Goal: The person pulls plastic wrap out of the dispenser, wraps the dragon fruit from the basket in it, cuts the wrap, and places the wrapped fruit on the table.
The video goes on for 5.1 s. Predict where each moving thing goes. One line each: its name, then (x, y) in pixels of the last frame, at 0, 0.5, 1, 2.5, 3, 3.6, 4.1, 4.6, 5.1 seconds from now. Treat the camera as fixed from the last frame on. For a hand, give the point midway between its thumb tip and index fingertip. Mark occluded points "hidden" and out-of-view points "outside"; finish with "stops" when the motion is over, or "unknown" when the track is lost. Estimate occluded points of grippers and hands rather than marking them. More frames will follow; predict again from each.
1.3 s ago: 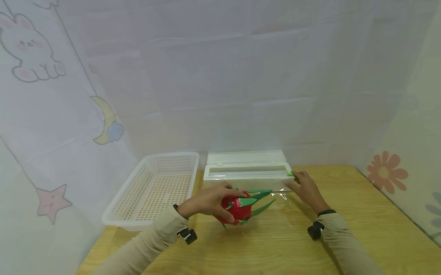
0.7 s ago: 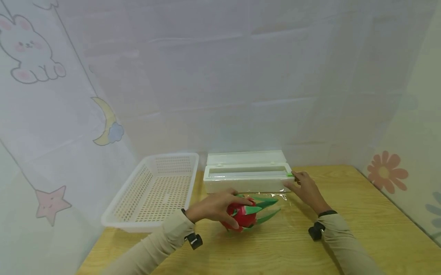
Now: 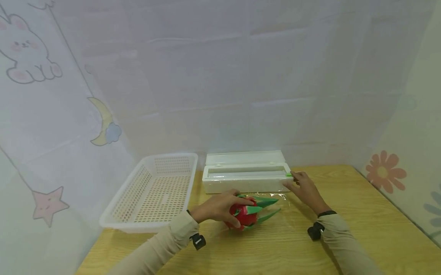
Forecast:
clear plastic wrap sheet: (265, 215) (265, 215) (265, 215) (265, 215) (265, 215) (265, 215) (265, 215) (242, 215) (245, 214)
left hand: (251, 217) (256, 217) (255, 216) (255, 207) (235, 214) (230, 232) (230, 243) (228, 237) (230, 236)
right hand: (293, 178) (293, 178) (293, 179) (294, 179) (301, 195) (290, 226) (290, 242) (290, 235) (289, 229)

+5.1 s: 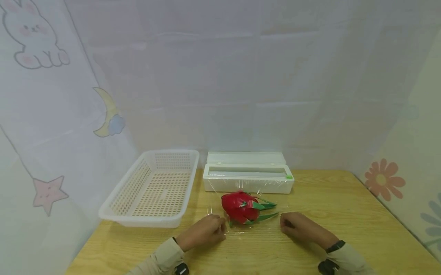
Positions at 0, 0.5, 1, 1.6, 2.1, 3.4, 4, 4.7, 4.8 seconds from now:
red dragon fruit with green leaves: (242, 208) (242, 208) (242, 208) (242, 208) (242, 208) (245, 202) (245, 192) (244, 174) (244, 172)
clear plastic wrap sheet: (251, 214) (251, 212) (251, 209) (251, 208) (251, 207) (251, 201) (252, 192) (251, 176) (251, 175)
left hand: (228, 235) (229, 233) (232, 231) (229, 224) (229, 221) (233, 212) (231, 202) (230, 183) (230, 181)
right hand: (287, 231) (285, 228) (287, 222) (283, 223) (281, 224) (286, 210) (289, 202) (290, 182) (290, 181)

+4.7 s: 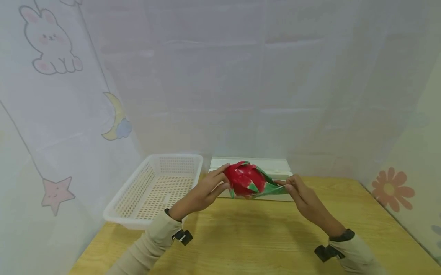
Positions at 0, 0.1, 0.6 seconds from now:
red dragon fruit with green leaves: (247, 180) (247, 178) (247, 165)
clear plastic wrap sheet: (254, 183) (254, 181) (254, 170)
left hand: (233, 188) (233, 187) (233, 173)
right hand: (293, 189) (294, 188) (292, 172)

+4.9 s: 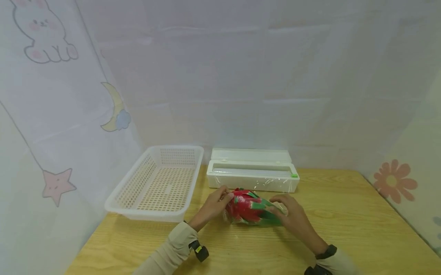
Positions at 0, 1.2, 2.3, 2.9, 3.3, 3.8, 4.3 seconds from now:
red dragon fruit with green leaves: (247, 207) (249, 203) (247, 196) (250, 195) (249, 189) (248, 179) (249, 163)
clear plastic wrap sheet: (252, 202) (253, 198) (251, 193) (253, 191) (252, 187) (251, 178) (252, 163)
left hand: (237, 196) (241, 206) (240, 198) (240, 197) (242, 192) (242, 180) (243, 163)
right hand: (275, 205) (267, 209) (267, 203) (271, 201) (272, 195) (272, 181) (274, 166)

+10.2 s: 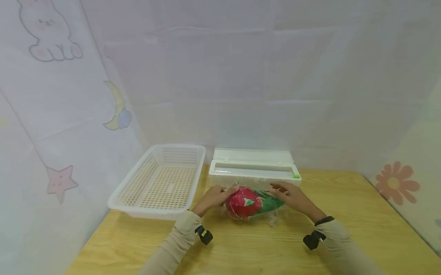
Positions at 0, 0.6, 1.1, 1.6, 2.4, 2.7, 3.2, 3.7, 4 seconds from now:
left hand: (237, 197) (238, 194) (237, 192) (234, 181) (249, 193) (249, 192) (253, 174) (270, 162) (279, 163)
right hand: (275, 191) (271, 202) (271, 200) (271, 200) (276, 204) (281, 198) (298, 177) stops

